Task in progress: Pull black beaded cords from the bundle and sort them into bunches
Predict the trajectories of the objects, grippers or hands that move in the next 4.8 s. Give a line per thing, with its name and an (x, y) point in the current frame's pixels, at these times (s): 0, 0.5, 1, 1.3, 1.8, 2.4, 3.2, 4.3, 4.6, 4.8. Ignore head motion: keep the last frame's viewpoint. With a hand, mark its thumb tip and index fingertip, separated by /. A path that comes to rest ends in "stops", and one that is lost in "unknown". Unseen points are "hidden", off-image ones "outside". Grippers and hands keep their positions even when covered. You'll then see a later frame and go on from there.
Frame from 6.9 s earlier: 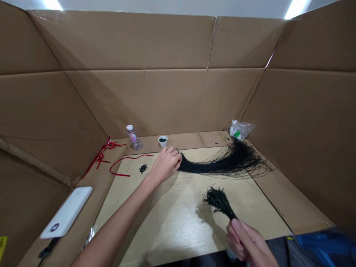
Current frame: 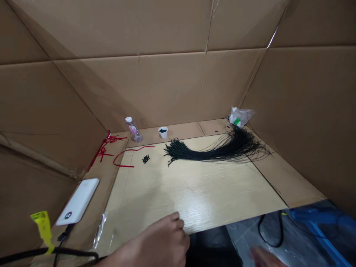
small bunch of black beaded cords: hidden (191, 233) (211, 205) (222, 190) (218, 168) (189, 185) (194, 215) (207, 257) (206, 266) outside
single black beaded cord: hidden hidden hidden hidden (198, 164) (209, 178) (216, 188) (226, 196) (232, 206) (245, 197)
left hand: (181, 259)/(171, 259) (189, 239)/(188, 227) (179, 147)/(182, 147) (180, 146)/(181, 150) (188, 166)/(188, 168) (189, 200)/(190, 191) (190, 219)/(201, 222) (202, 266)/(193, 265) outside unknown

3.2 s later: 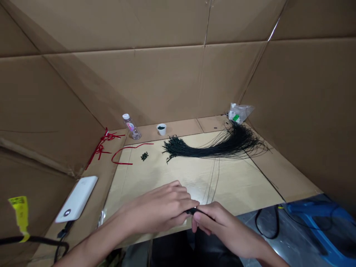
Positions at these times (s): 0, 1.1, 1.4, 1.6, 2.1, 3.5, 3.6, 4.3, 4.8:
small bunch of black beaded cords: (192, 211) (204, 250) (203, 258) (201, 260) (195, 230) (187, 187) (188, 187) (188, 188) (183, 189)
single black beaded cord: (214, 184) (224, 191) (229, 201) (242, 192) hidden hidden hidden hidden hidden
left hand: (188, 214)/(199, 217) (199, 258)/(191, 257) (182, 266)/outside unknown
right hand: (193, 210)/(194, 234) (208, 258)/outside (226, 265)/outside outside/(232, 258) (234, 248)/(229, 235) (192, 203)/(197, 225) (192, 203)/(197, 227) (192, 205)/(197, 226) (189, 214)/(180, 223)

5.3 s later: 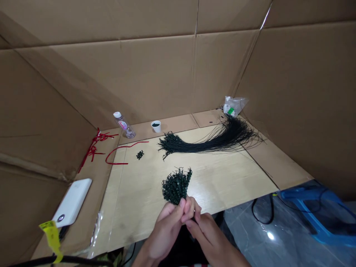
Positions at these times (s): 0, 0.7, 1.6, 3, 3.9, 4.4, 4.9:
small bunch of black beaded cords: (177, 189) (181, 190) (165, 180) (180, 219) (209, 251) outside (219, 257)
left hand: (186, 196)/(183, 220) (187, 199)/(188, 223) (174, 183)/(178, 203) (175, 239)/(173, 227) (215, 258)/(205, 257) outside (192, 258)/(188, 265)
right hand: (189, 219)/(186, 235) (209, 179)/(190, 178) (184, 217)/(176, 217) (192, 224)/(202, 243) (207, 239)/(219, 255) outside (251, 266)/outside

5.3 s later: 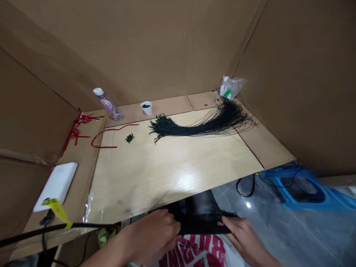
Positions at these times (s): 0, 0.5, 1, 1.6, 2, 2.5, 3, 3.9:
small bunch of black beaded cords: (199, 226) (193, 226) (188, 228) (186, 196) (184, 176) (202, 161) (208, 153) (175, 140)
left hand: (175, 238)/(172, 244) (156, 239)/(156, 250) (161, 238)/(158, 246) (161, 237)/(157, 247) (163, 153)/(167, 150) (168, 127)/(171, 127) (168, 125)/(170, 128) (174, 170)/(177, 174)
right hand: (222, 236)/(217, 235) (236, 216)/(236, 224) (231, 224)/(226, 210) (163, 241)/(163, 246) (197, 186)/(193, 195) (212, 172)/(208, 183) (216, 164)/(212, 176) (182, 153)/(183, 165)

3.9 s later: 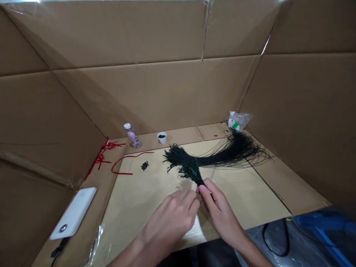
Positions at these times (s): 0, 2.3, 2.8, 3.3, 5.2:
small bunch of black beaded cords: (192, 172) hidden hidden outside outside

